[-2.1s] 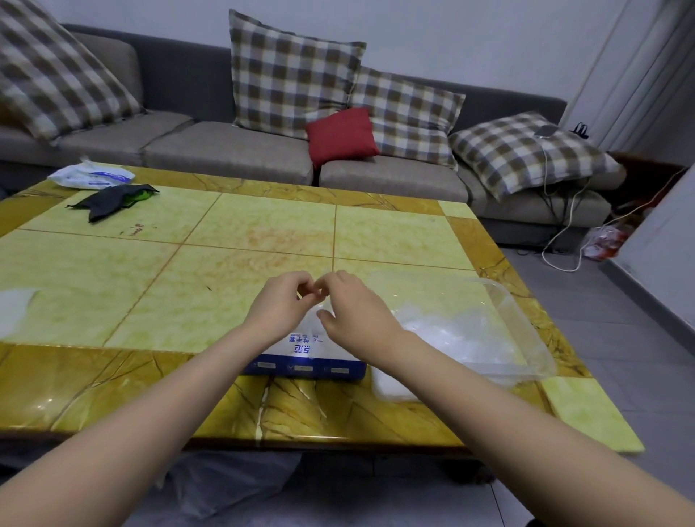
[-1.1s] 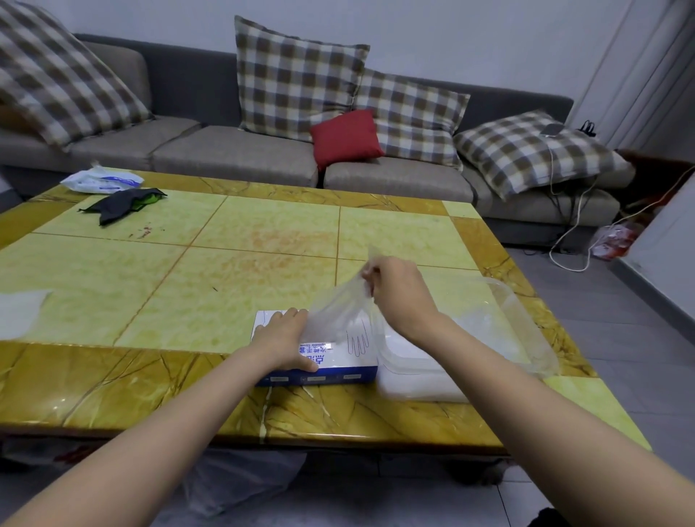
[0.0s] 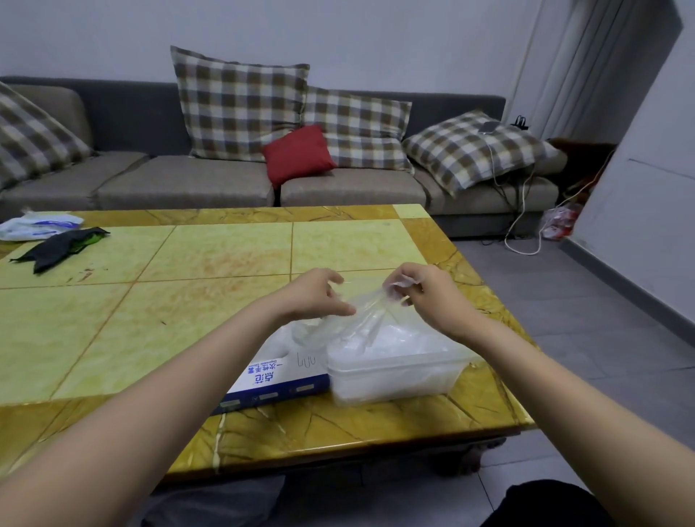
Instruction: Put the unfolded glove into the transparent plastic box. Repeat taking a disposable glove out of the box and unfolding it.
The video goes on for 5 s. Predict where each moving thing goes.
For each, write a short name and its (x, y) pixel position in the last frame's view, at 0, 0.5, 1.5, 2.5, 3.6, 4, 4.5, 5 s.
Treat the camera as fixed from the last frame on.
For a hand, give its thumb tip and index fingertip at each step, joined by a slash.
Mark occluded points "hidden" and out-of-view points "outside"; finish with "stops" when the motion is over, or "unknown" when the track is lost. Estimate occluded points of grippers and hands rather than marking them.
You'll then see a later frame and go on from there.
clear disposable glove: (361, 318) (366, 309) (383, 310) (385, 346) hidden hidden hidden hidden
clear disposable glove: hidden hidden hidden (274, 342) (299, 333) (294, 347) (303, 322) (339, 313)
left hand: (360, 308)/(347, 280) (353, 264)/(355, 270) (365, 321)/(376, 320) (349, 359)/(374, 328) (286, 324)/(290, 324) (285, 329)/(278, 334) (268, 360)/(271, 347) (312, 307)/(303, 308)
right hand: (413, 286)/(386, 289) (425, 289)/(420, 239) (426, 315)/(412, 327) (411, 358)/(383, 327) (305, 318)/(293, 295) (287, 321)/(291, 327) (338, 278)/(331, 283) (394, 286)/(384, 293)

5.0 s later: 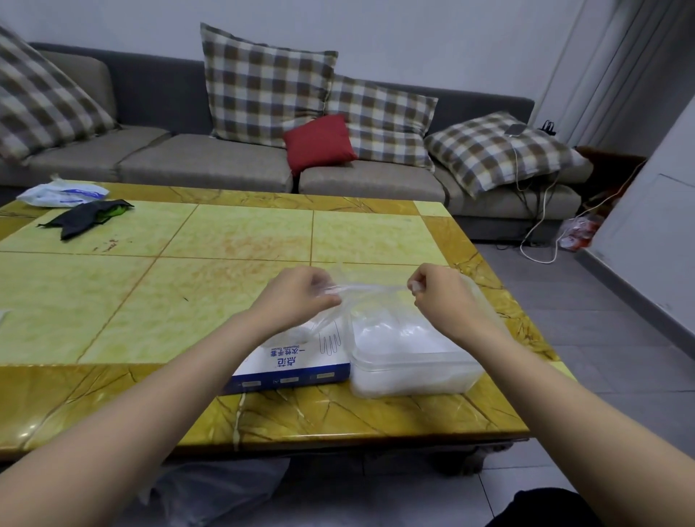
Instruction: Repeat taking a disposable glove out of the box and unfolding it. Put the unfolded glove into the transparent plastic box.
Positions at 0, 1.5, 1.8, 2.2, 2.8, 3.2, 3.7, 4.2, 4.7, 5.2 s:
clear disposable glove: (364, 304) (397, 301) (409, 275) (410, 261) (405, 328) (401, 334) (401, 347) hidden hidden hidden
left hand: (342, 295)/(332, 296) (403, 258)/(405, 264) (399, 215)/(399, 224) (372, 271)/(377, 272) (361, 339)/(360, 345) (392, 325)/(395, 309) (359, 358)/(395, 327) (388, 285)/(392, 278) (304, 329)/(289, 332) (298, 320)/(295, 326)
right hand: (424, 282)/(413, 288) (423, 295)/(425, 278) (471, 255)/(460, 258) (470, 285)/(439, 289) (427, 351)/(425, 353) (421, 320)/(411, 313) (444, 363)/(407, 330) (396, 293)/(386, 283) (341, 317)/(331, 303) (320, 358)/(318, 338)

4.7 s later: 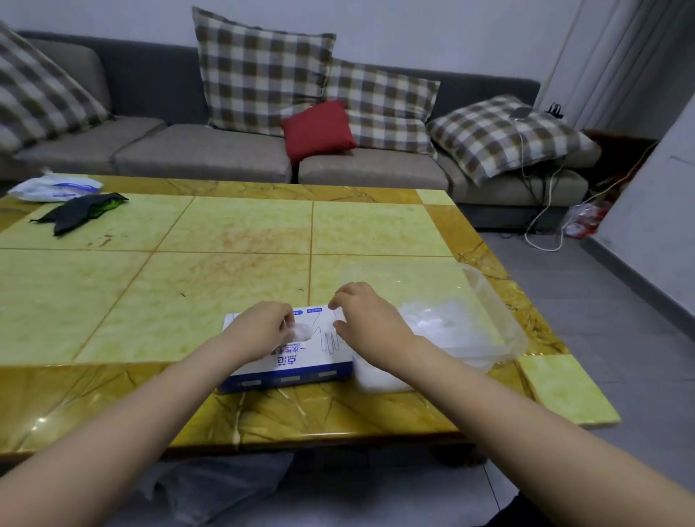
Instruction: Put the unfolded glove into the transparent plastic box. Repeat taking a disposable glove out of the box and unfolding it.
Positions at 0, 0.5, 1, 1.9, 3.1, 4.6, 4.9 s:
clear disposable glove: (298, 331) (299, 340) (309, 341) (317, 334) (330, 313) (330, 289) (333, 293)
blue and white glove box: (288, 349) (280, 363) (299, 367) stops
left hand: (304, 326)/(289, 329) (298, 316)/(295, 323) (318, 327)/(315, 328) (322, 356)/(307, 327) (325, 352)/(313, 320) (329, 294)/(326, 307) (313, 313)/(302, 322)
right hand: (342, 314)/(332, 299) (321, 355)/(319, 335) (320, 330)/(324, 337) (338, 308)/(328, 304) (368, 278)/(359, 287) (327, 341)/(331, 289) (370, 298)/(356, 306)

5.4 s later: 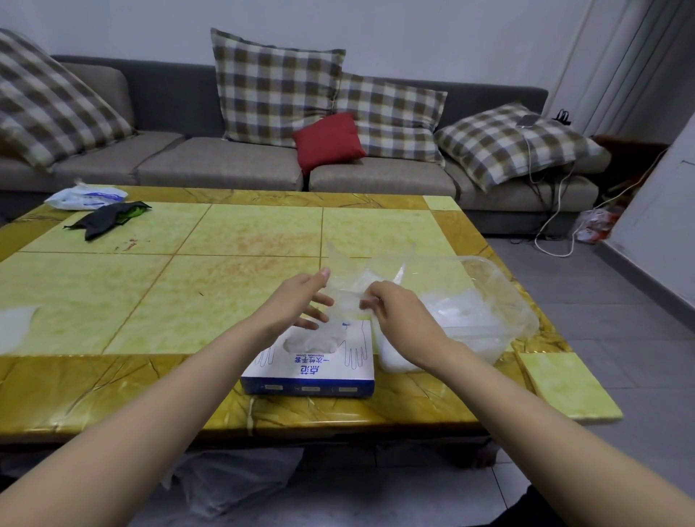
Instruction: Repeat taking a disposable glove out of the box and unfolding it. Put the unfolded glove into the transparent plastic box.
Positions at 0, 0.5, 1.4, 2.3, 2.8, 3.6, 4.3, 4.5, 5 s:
clear disposable glove: (353, 288) (350, 293) (355, 272) (366, 276) (421, 230) (429, 308) (431, 320) (428, 323) hidden
left hand: (328, 269)/(329, 286) (320, 290)/(326, 267) (296, 257)/(317, 253) (358, 249)/(365, 241) (381, 199)/(389, 202) (398, 304)/(393, 314) (398, 338)/(415, 307) (390, 335)/(404, 321) (423, 284)/(423, 274)
right hand: (371, 294)/(364, 307) (365, 312)/(356, 287) (394, 253)/(398, 267) (379, 278)/(382, 259) (467, 198)/(459, 200) (458, 324)/(444, 324) (456, 335)/(433, 302) (464, 337)/(436, 313) (432, 279)/(428, 274)

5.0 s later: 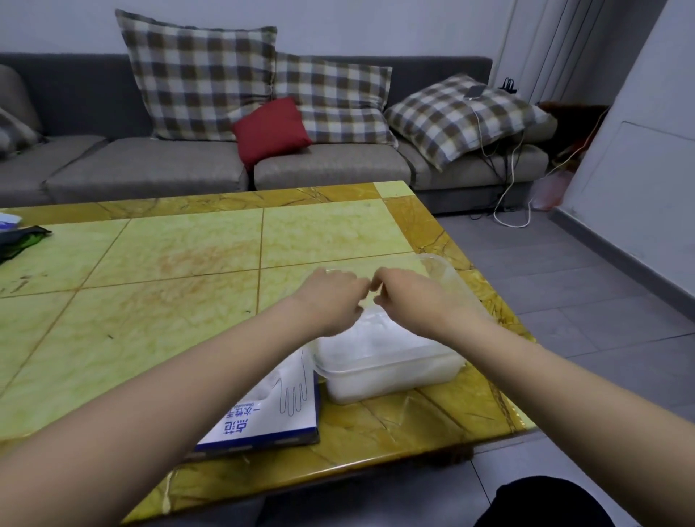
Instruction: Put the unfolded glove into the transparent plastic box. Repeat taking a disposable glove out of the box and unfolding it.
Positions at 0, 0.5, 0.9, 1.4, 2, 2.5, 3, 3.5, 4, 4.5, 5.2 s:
clear disposable glove: (251, 374) (251, 374) (257, 369) (275, 341) (312, 328) (345, 327) (357, 341) (369, 314) (352, 298) (371, 304) (393, 285)
left hand: (365, 298)/(366, 285) (247, 332)/(253, 322) (267, 379)/(255, 360) (273, 387)/(254, 378) (276, 325)/(286, 322) (321, 342)/(308, 314) (327, 308)/(321, 320) (324, 292)/(324, 305) (330, 307)/(327, 277) (343, 253)/(340, 252) (348, 308)/(354, 309)
right hand: (376, 291)/(373, 283) (284, 336)/(245, 317) (281, 338)/(267, 340) (322, 282)/(297, 282) (364, 276)/(363, 283) (404, 284)/(402, 292) (419, 335)/(392, 277) (428, 299)/(405, 297) (412, 281)/(396, 288) (421, 267)/(416, 269) (417, 305)/(405, 308)

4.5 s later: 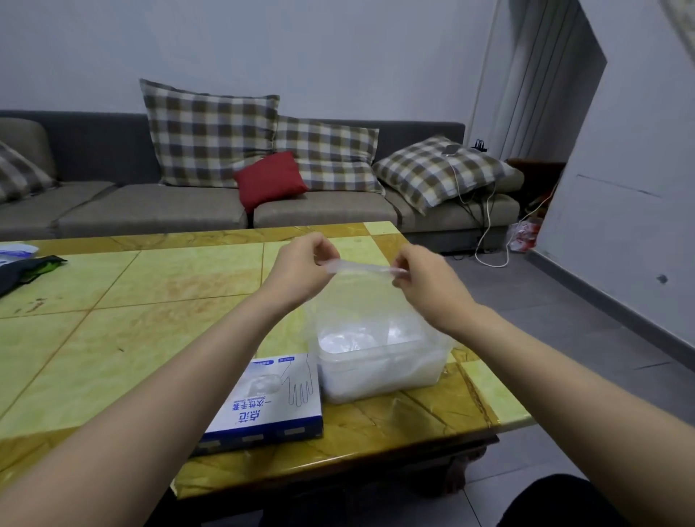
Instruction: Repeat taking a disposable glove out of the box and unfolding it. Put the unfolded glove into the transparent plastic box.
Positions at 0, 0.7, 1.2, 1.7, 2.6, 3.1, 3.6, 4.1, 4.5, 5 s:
clear disposable glove: (362, 301) (380, 294) (366, 331) (368, 344) hidden hidden hidden hidden hidden hidden
left hand: (339, 261)/(337, 259) (342, 314)/(347, 315) (335, 329)/(337, 337) (335, 361)/(358, 337) (244, 375)/(250, 359) (250, 416)/(249, 368) (251, 415)/(249, 365) stops
right hand: (401, 273)/(397, 274) (401, 313)/(391, 317) (369, 327)/(377, 335) (398, 358)/(371, 333) (258, 367)/(249, 348) (261, 372)/(261, 373) (267, 366)/(257, 364) (280, 350)/(258, 343) (256, 365)/(252, 360) (265, 350)/(258, 342)

